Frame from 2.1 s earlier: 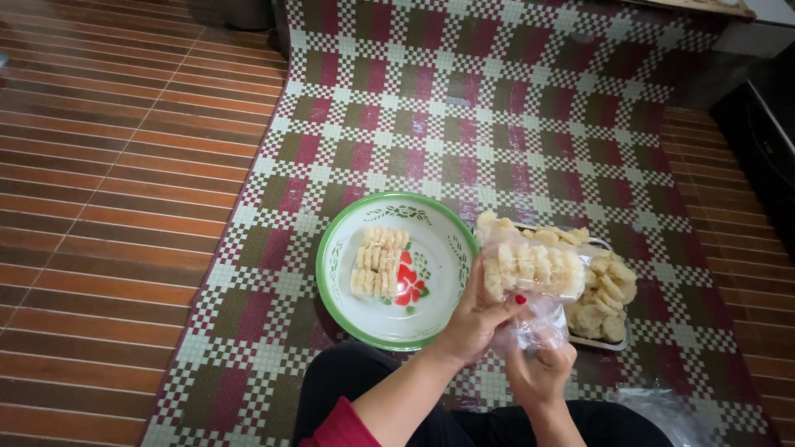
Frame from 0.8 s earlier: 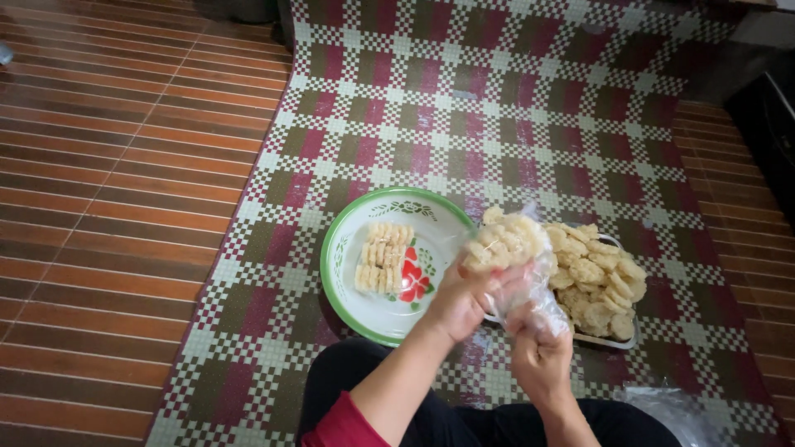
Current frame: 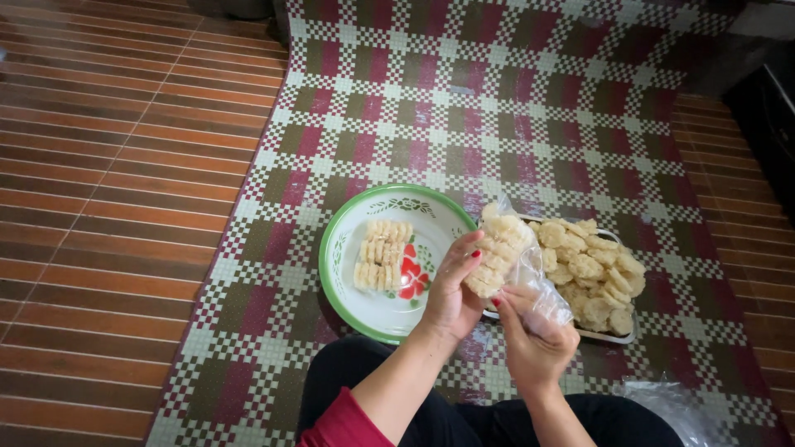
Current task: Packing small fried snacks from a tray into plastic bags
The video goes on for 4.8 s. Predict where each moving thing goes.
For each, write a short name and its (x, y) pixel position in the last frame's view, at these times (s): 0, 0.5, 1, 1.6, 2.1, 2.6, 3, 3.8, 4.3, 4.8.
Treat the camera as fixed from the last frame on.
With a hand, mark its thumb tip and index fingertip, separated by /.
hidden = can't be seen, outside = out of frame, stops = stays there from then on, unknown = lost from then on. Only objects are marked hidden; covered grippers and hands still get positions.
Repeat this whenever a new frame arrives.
clear plastic bag of snacks: (507, 262) (507, 260) (504, 262) (535, 287) (531, 285) (531, 288) (510, 270) (480, 260) (475, 256) (444, 255)
left hand: (480, 260)/(479, 235) (509, 295)/(484, 228) (491, 279)/(483, 226) (525, 330)/(521, 248) (521, 339)/(499, 245) (490, 279)/(513, 238) (473, 256)/(482, 224) (405, 224)/(437, 201) (406, 227)/(433, 206) (380, 212)/(421, 203)
right hand: (499, 302)/(502, 296) (507, 302)/(510, 294) (507, 328)/(502, 337) (508, 333)/(514, 322) (499, 341)/(505, 315) (485, 342)/(515, 303) (502, 333)/(542, 309) (536, 299)/(558, 280) (475, 326)/(476, 312) (548, 297)/(547, 294)

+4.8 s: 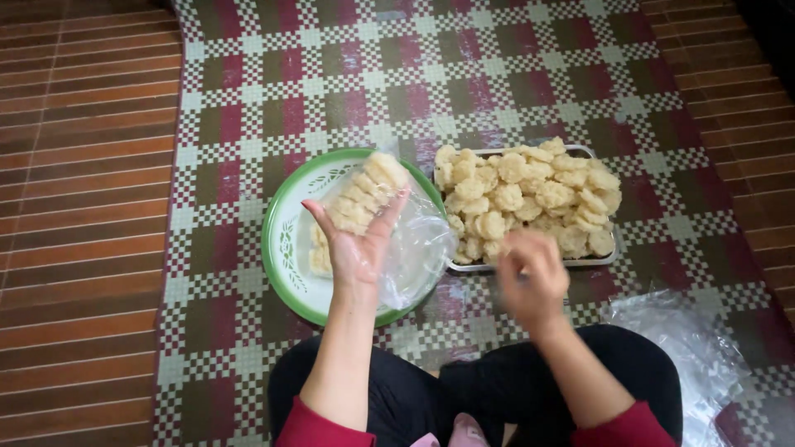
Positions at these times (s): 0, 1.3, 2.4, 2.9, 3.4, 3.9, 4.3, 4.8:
clear plastic bag of snacks: (390, 223) (401, 214) (414, 213) (415, 215) (380, 212) (379, 206) (383, 204) (393, 210)
round fried rice cracker: hidden (450, 262) (396, 254) (397, 251) (366, 246) (369, 242) (373, 240) (379, 247)
round fried rice cracker: hidden hidden hidden hidden hidden hidden (492, 231) (416, 256)
left hand: (300, 196)/(353, 169) (315, 203)/(365, 169) (340, 198)/(393, 182) (350, 199)/(393, 190) (315, 186)/(357, 175) (313, 194)/(350, 176) (315, 186)/(355, 169) (335, 207)/(368, 179)
right hand: (507, 246)/(505, 244) (462, 279)/(475, 250) (417, 276)/(416, 273) (406, 274)/(417, 268) (494, 219)/(492, 210) (488, 214)/(483, 211) (506, 240)/(521, 219) (449, 272)/(448, 257)

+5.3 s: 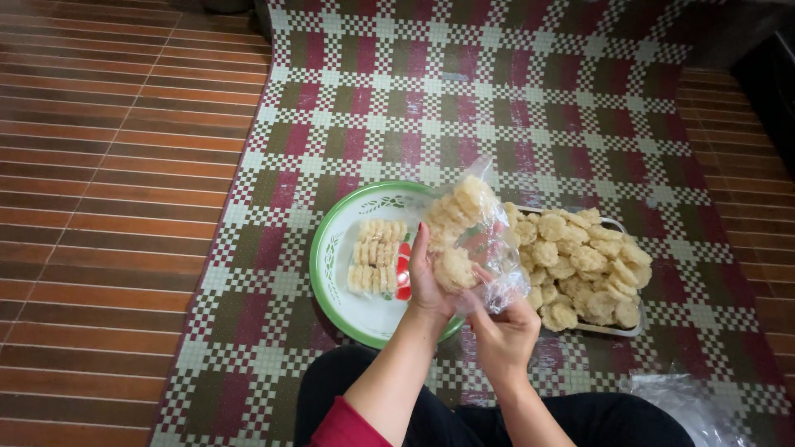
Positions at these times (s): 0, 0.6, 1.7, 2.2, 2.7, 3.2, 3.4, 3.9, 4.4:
clear plastic bag of snacks: (471, 238) (446, 231) (453, 230) (472, 237) (473, 240) (453, 228) (449, 227) (456, 229) (455, 229)
round fried rice cracker: (456, 268) (436, 254) (444, 255) (458, 266) hidden hidden hidden hidden hidden
round fried rice cracker: hidden hidden (499, 294) (485, 263) (470, 255) (449, 244) (445, 241) (452, 242) (453, 240)
round fried rice cracker: hidden hidden hidden hidden hidden hidden hidden (555, 226) (550, 279)
left hand: (423, 227)/(454, 211) (405, 210)/(430, 196) (423, 228)/(443, 207) (446, 242)/(463, 223) (455, 246)/(470, 220) (435, 234)/(442, 213) (431, 215)/(442, 206) (437, 216)/(444, 206) (435, 231)/(444, 208)
right hand: (468, 297)/(477, 273) (528, 256)/(531, 244) (508, 307)/(515, 290) (504, 297)/(511, 279) (493, 301)/(494, 269) (512, 300)/(510, 288) (576, 245)/(576, 232) (550, 231)/(569, 225) (553, 287)/(572, 285)

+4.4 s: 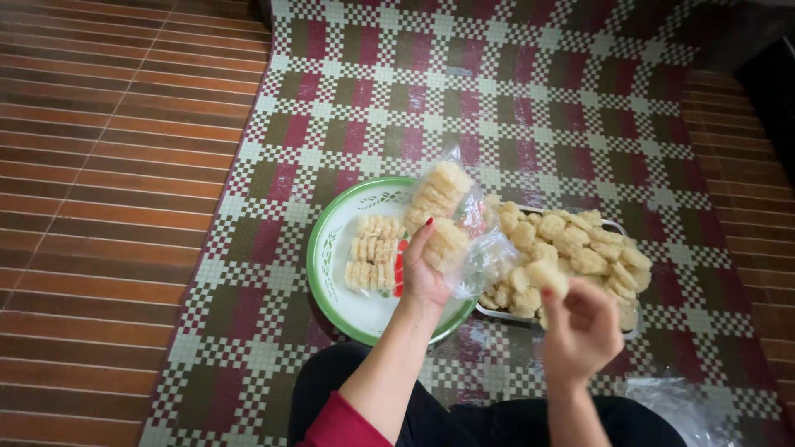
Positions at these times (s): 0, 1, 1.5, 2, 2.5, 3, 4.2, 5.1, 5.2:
clear plastic bag of snacks: (452, 226) (476, 234) (479, 237) (476, 238) (475, 241) (453, 227) (453, 228) (467, 231) (470, 234)
round fried rice cracker: (547, 278) (492, 248) (492, 246) (488, 245) (480, 242) (454, 227) (452, 225) hidden hidden
round fried rice cracker: hidden hidden hidden hidden hidden hidden (554, 277) (505, 256) (507, 256)
left hand: (431, 227)/(441, 204) (463, 244)/(469, 217) (463, 247)/(473, 216) (457, 246)/(472, 217) (457, 235)/(472, 221) (426, 221)/(437, 195) (432, 227)/(448, 196) (447, 243)/(463, 209) (449, 242)/(462, 208)
right hand: (549, 286)/(568, 284) (510, 279)/(518, 273) (530, 287)/(535, 293) (541, 264)/(553, 262) (495, 249)/(551, 239) (611, 264)/(643, 254) (570, 298)/(562, 287) (515, 285)/(522, 284) (516, 281)/(527, 280)

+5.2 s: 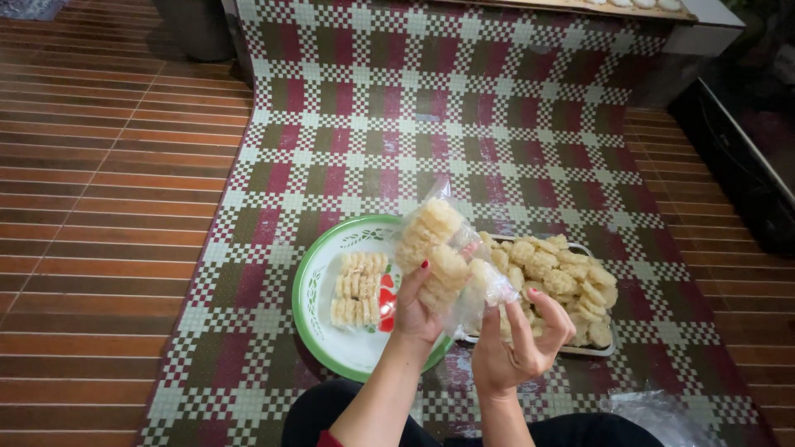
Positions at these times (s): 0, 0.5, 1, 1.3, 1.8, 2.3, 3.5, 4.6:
clear plastic bag of snacks: (447, 261) (459, 265) (456, 263) (444, 263) (425, 257) (425, 257) (431, 255) (446, 262)
round fried rice cracker: (482, 278) (475, 266) (472, 266) (461, 258) (436, 250) (437, 252) hidden hidden
left hand: (428, 269)/(438, 238) (441, 278)/(446, 245) (437, 275)/(455, 252) (430, 269)/(447, 240) (401, 255)/(419, 228) (403, 255)/(421, 229) (416, 271)/(439, 235) (428, 277)/(446, 236)
right hand: (492, 301)/(501, 299) (483, 282)/(493, 283) (475, 298)/(487, 294) (476, 314)/(484, 304) (508, 310)/(513, 296) (498, 307)/(502, 302) (489, 327)/(483, 301) (488, 313)/(504, 305)

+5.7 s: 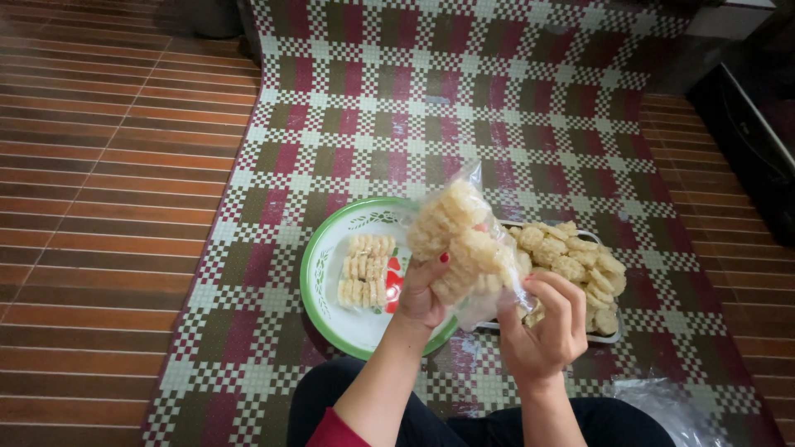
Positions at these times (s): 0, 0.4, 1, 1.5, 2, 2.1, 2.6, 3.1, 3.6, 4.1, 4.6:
clear plastic bag of snacks: (463, 246) (464, 248) (471, 252) (480, 257) (477, 260) (479, 260) (513, 277) (510, 287) (527, 285) (519, 338) (394, 420)
round fried rice cracker: (504, 262) (504, 257) (511, 254) (516, 254) (514, 259) (515, 257) (540, 254) hidden hidden hidden hidden
left hand: (451, 263)/(456, 220) (452, 263)/(456, 230) (461, 265)/(455, 226) (471, 273)/(464, 223) (470, 279)/(463, 236) (472, 277)/(465, 227) (451, 258)/(469, 235) (476, 284)/(476, 245) (488, 287)/(490, 255) (497, 361)/(490, 329) (412, 411)/(408, 374)
right hand: (505, 286)/(527, 282) (512, 286)/(524, 293) (527, 279)/(539, 284) (533, 280)/(542, 276) (530, 286)/(538, 286) (535, 284)/(547, 278) (595, 268)/(606, 279) (558, 286)/(558, 268) (581, 254)/(580, 246) (530, 309)/(506, 299) (416, 388)/(412, 359)

